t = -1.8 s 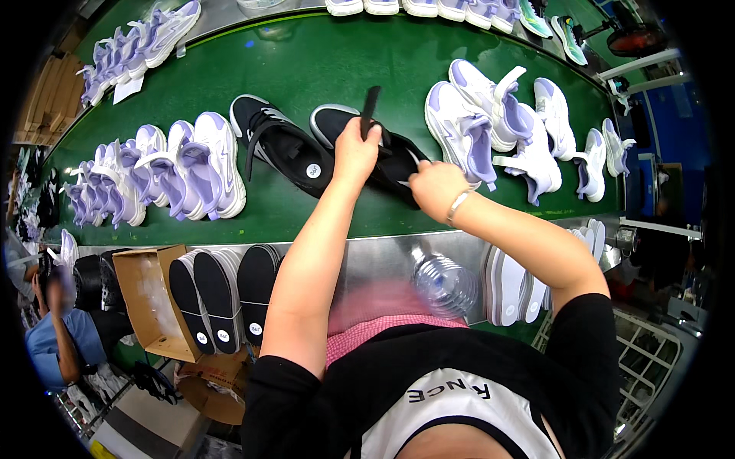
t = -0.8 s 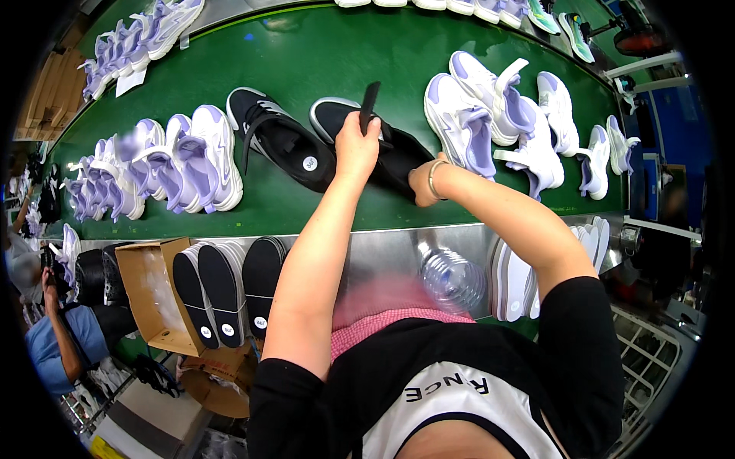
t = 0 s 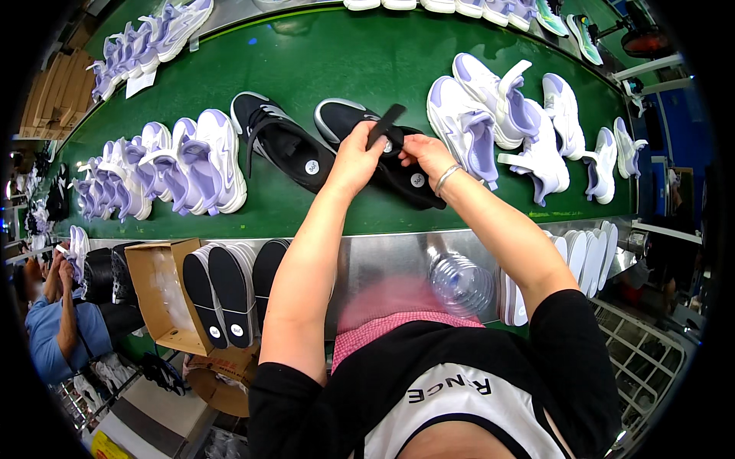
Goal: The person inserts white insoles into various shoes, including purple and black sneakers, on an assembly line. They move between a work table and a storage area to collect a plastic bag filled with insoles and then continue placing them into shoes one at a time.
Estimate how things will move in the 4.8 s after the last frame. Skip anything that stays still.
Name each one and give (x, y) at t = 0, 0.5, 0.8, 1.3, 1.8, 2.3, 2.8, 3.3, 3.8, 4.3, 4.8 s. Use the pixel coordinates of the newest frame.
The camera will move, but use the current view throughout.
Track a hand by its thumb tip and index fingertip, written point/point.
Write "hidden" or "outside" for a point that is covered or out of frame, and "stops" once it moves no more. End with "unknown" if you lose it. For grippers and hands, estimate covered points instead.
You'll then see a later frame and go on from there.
black sneaker with strap: (379, 153) (374, 154) (377, 152) (270, 139) stops
clear plastic container: (462, 281) (462, 281) (462, 281) (471, 281) (462, 263) (189, 302) (197, 317) stops
white and purple sneaker: (462, 129) (462, 129) (462, 129) (462, 129) (462, 129) (462, 129) (462, 129) (432, 116) (416, 112) (405, 110) (404, 139)
white and purple sneaker: (494, 98) (494, 98) (494, 98) (494, 98) (494, 98) (494, 98) (494, 98) (484, 102) (459, 101) (448, 99) (446, 127)
white and purple sneaker: (542, 155) (542, 155) (542, 155) (542, 155) (533, 138) (526, 145) (521, 146) (521, 146) (556, 130) stops
white and purple sneaker: (564, 115) (564, 115) (564, 115) (564, 115) (564, 115) (564, 115) (547, 112) (558, 134) (586, 131) (579, 126) (579, 126)
left hand: (382, 137)/(380, 131) (382, 131)/(379, 134) (377, 124)/(376, 127) (402, 123)/(404, 103) (440, 293)/(446, 283) (217, 331)/(212, 335) (356, 258)/(337, 236) (462, 160)/(462, 115) (434, 144)/(419, 123) (431, 136)/(416, 117) (450, 181)/(441, 153)
right hand: (401, 143)/(396, 147) (385, 145)/(393, 158) (391, 146)/(397, 153) (495, 292)/(495, 286) (525, 181)/(537, 153) (539, 162)/(534, 159) (542, 145)/(557, 127) (513, 197)/(513, 170) (548, 158)/(552, 136) (524, 278)/(530, 258) (496, 287)/(516, 272)

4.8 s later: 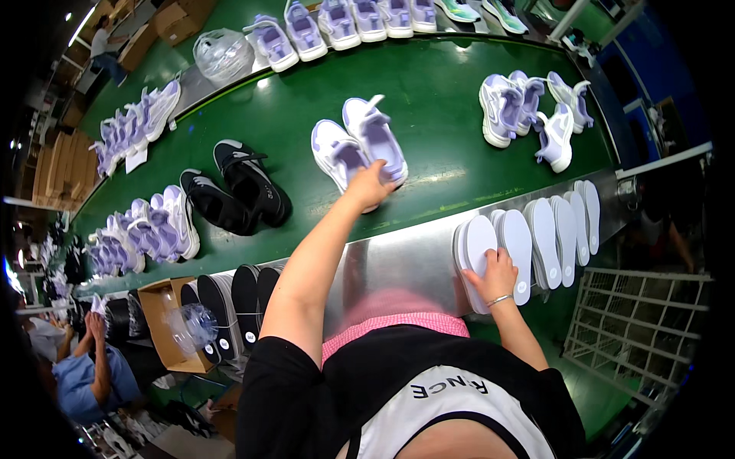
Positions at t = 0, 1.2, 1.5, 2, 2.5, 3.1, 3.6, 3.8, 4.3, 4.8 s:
white and purple sneaker: (342, 161) (347, 176) (337, 179) (356, 189) (329, 185) (333, 174) (287, 181) stops
white and purple sneaker: (374, 140) (362, 142) (362, 142) (362, 142) (362, 142) (362, 142) (362, 142) (362, 142) (349, 146) (372, 171)
white insole: (481, 258) (368, 183) (363, 185) (353, 187) (344, 190) (277, 196) stops
white insole: hidden hidden hidden hidden hidden hidden (533, 253) (532, 250) (486, 213) hidden
left hand: (393, 186)/(382, 165) (363, 172)/(343, 151) (367, 179)/(340, 157) (363, 179)/(354, 164) (331, 169)/(337, 170) (310, 165)/(296, 159) (260, 251)/(260, 241) (172, 327)/(167, 323) (349, 142)/(326, 119) (361, 156)/(355, 151)
right hand: (468, 274)/(487, 256) (387, 197)/(390, 194) (368, 198)/(365, 196) (385, 197)/(384, 192) (359, 209)/(360, 202) (369, 204)/(370, 211) (520, 244)/(530, 231) (523, 257)/(538, 245) (485, 208)/(484, 218) (382, 183)/(382, 178)

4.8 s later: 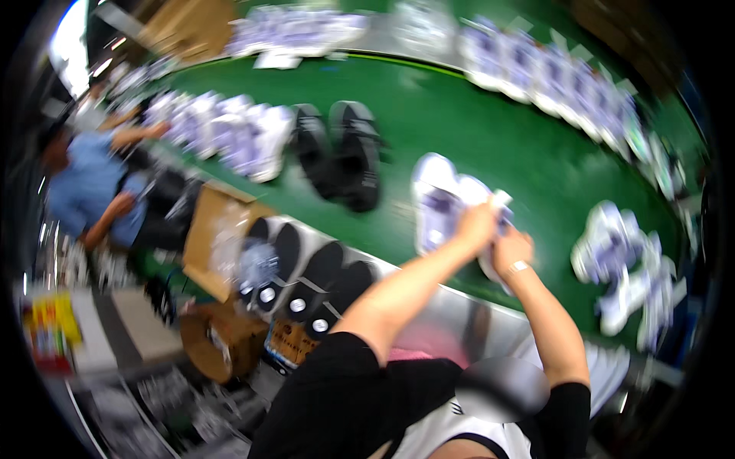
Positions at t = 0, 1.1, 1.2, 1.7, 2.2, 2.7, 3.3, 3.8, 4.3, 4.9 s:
white and purple sneaker: (436, 204) (436, 204) (436, 204) (416, 192) (413, 199) (413, 199) (399, 190) (392, 196) stops
white and purple sneaker: (488, 229) (470, 219) (469, 221) (481, 219) (475, 216) (468, 215) (440, 193) stops
white and purple sneaker: (596, 241) (596, 241) (596, 241) (596, 241) (596, 241) (596, 241) (585, 233) (497, 239) (497, 240) (491, 235)
white and purple sneaker: (626, 243) (626, 243) (626, 243) (626, 243) (626, 243) (626, 243) (617, 237) (532, 240) stops
white insole: hidden hidden (479, 233) (488, 241) hidden hidden (434, 206) (429, 200) stops
white insole: hidden hidden hidden hidden hidden hidden (530, 370) (530, 370) (534, 367) (494, 246)
left hand: (493, 215)/(489, 206) (477, 200)/(471, 190) (479, 199)/(471, 189) (442, 242)/(431, 217) (470, 233)/(458, 214) (457, 236)/(452, 218) (419, 214)/(399, 190) (494, 255)/(476, 217) (503, 213)/(496, 210) (502, 211)/(491, 215)
right hand: (494, 250)/(495, 244) (480, 241)/(480, 238) (485, 253)/(483, 249) (481, 270)/(482, 262) (477, 237)/(476, 238) (463, 244)/(468, 243) (574, 250)/(581, 249) (519, 309)/(535, 293) (516, 381)/(528, 381) (493, 266)/(493, 260)

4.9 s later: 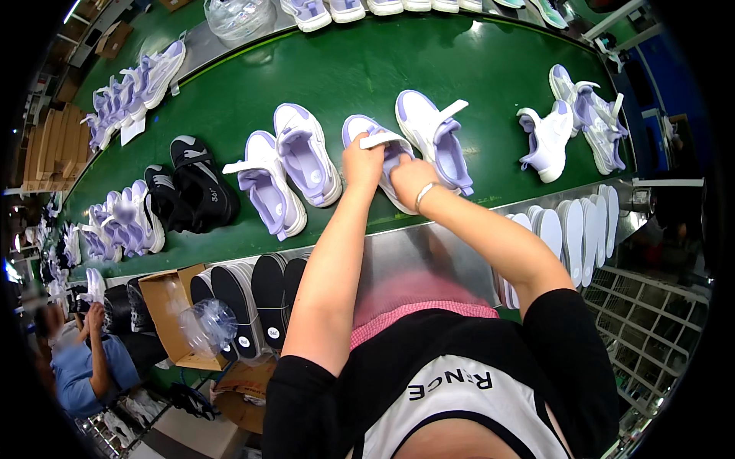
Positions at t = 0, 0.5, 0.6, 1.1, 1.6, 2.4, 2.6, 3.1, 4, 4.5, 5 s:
white and purple sneaker: (382, 162) (377, 164) (381, 163) (378, 164) (386, 160) (357, 151) stops
white and purple sneaker: (434, 140) (434, 140) (434, 140) (434, 140) (434, 140) (426, 155) (425, 162) (421, 161) (405, 156) (379, 144) (341, 129)
white and purple sneaker: (549, 141) (549, 141) (549, 141) (549, 141) (549, 141) (549, 141) (549, 141) (549, 141) (549, 141) (549, 141) (551, 103)
white insole: (394, 170) (390, 178) (392, 174) hidden hidden (362, 170) (362, 170) (362, 170) (362, 170) hidden hidden
white insole: hidden hidden hidden hidden hidden (566, 227) (506, 214) (446, 174) (410, 157) (389, 148) hidden
left hand: (382, 133)/(376, 143) (384, 167)/(377, 142) (386, 169)/(380, 144) (382, 171)/(377, 147) (388, 163)/(380, 145) (430, 130)/(417, 123) (422, 136)/(412, 138) (417, 140)/(408, 136) (411, 140)/(404, 137) (373, 119)/(371, 104) (486, 160)/(488, 137)
right hand: (407, 187)/(405, 182) (405, 189)/(407, 186) (397, 186)/(399, 184) (398, 187)/(396, 183) (413, 217)/(407, 201) (560, 250)/(565, 248) (509, 210)/(508, 215) (474, 203)/(474, 192) (435, 193)/(431, 186) (479, 165)/(472, 155) (550, 138)/(549, 127)

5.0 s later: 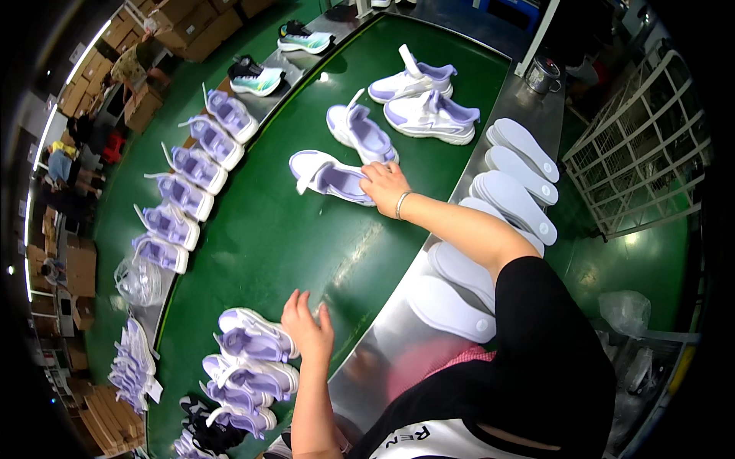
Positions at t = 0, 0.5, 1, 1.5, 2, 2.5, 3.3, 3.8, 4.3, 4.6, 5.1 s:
white and purple sneaker: (335, 178) (340, 164) (295, 260) (345, 394) (361, 441) (354, 438) stops
white and purple sneaker: (362, 134) (365, 138) (330, 240) (364, 368) (369, 433) (355, 431) stops
white and purple sneaker: (411, 84) (413, 86) (467, 56) (528, 101) hidden hidden hidden hidden hidden hidden hidden
white and purple sneaker: (431, 117) (431, 117) (471, 85) (518, 123) hidden hidden hidden hidden hidden hidden hidden
left hand: (320, 308)/(303, 294) (393, 187)/(372, 156) (341, 302)/(327, 287) (400, 410)/(386, 400) outside outside outside outside outside outside outside
right hand: (374, 197)/(363, 189) (446, 116)/(441, 104) (508, 81)/(507, 77) (541, 122)/(548, 117) (464, 393)/(442, 396) outside (359, 449)/(352, 444) (366, 458)/(359, 456) (367, 447)/(360, 445) (366, 448)/(359, 446) outside

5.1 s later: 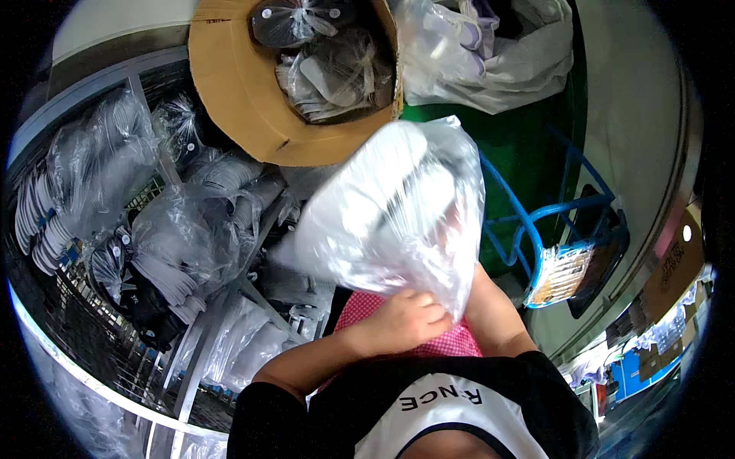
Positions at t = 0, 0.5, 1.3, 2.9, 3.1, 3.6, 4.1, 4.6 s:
clear plastic bag: (390, 212) (469, 244) (599, 372) (584, 361) (584, 366) (597, 391) (605, 416) (596, 411)
banded bundle of insoles: (373, 195) (448, 216) (588, 341) (544, 303) (543, 308) (571, 347) (605, 389) (590, 383)
left hand: (435, 328)/(444, 321) (454, 316)/(483, 304) (595, 341)/(596, 338) (570, 400)/(575, 399) (565, 403)/(571, 400) (585, 388)/(587, 387) (596, 417)/(615, 365) (588, 399)/(592, 362)
right hand: (445, 189)/(414, 177) (491, 233)/(500, 214) (588, 362)/(589, 356) (562, 289)/(565, 269) (566, 296)/(569, 274) (585, 345)/(601, 322) (602, 403)/(619, 360) (600, 389)/(605, 371)

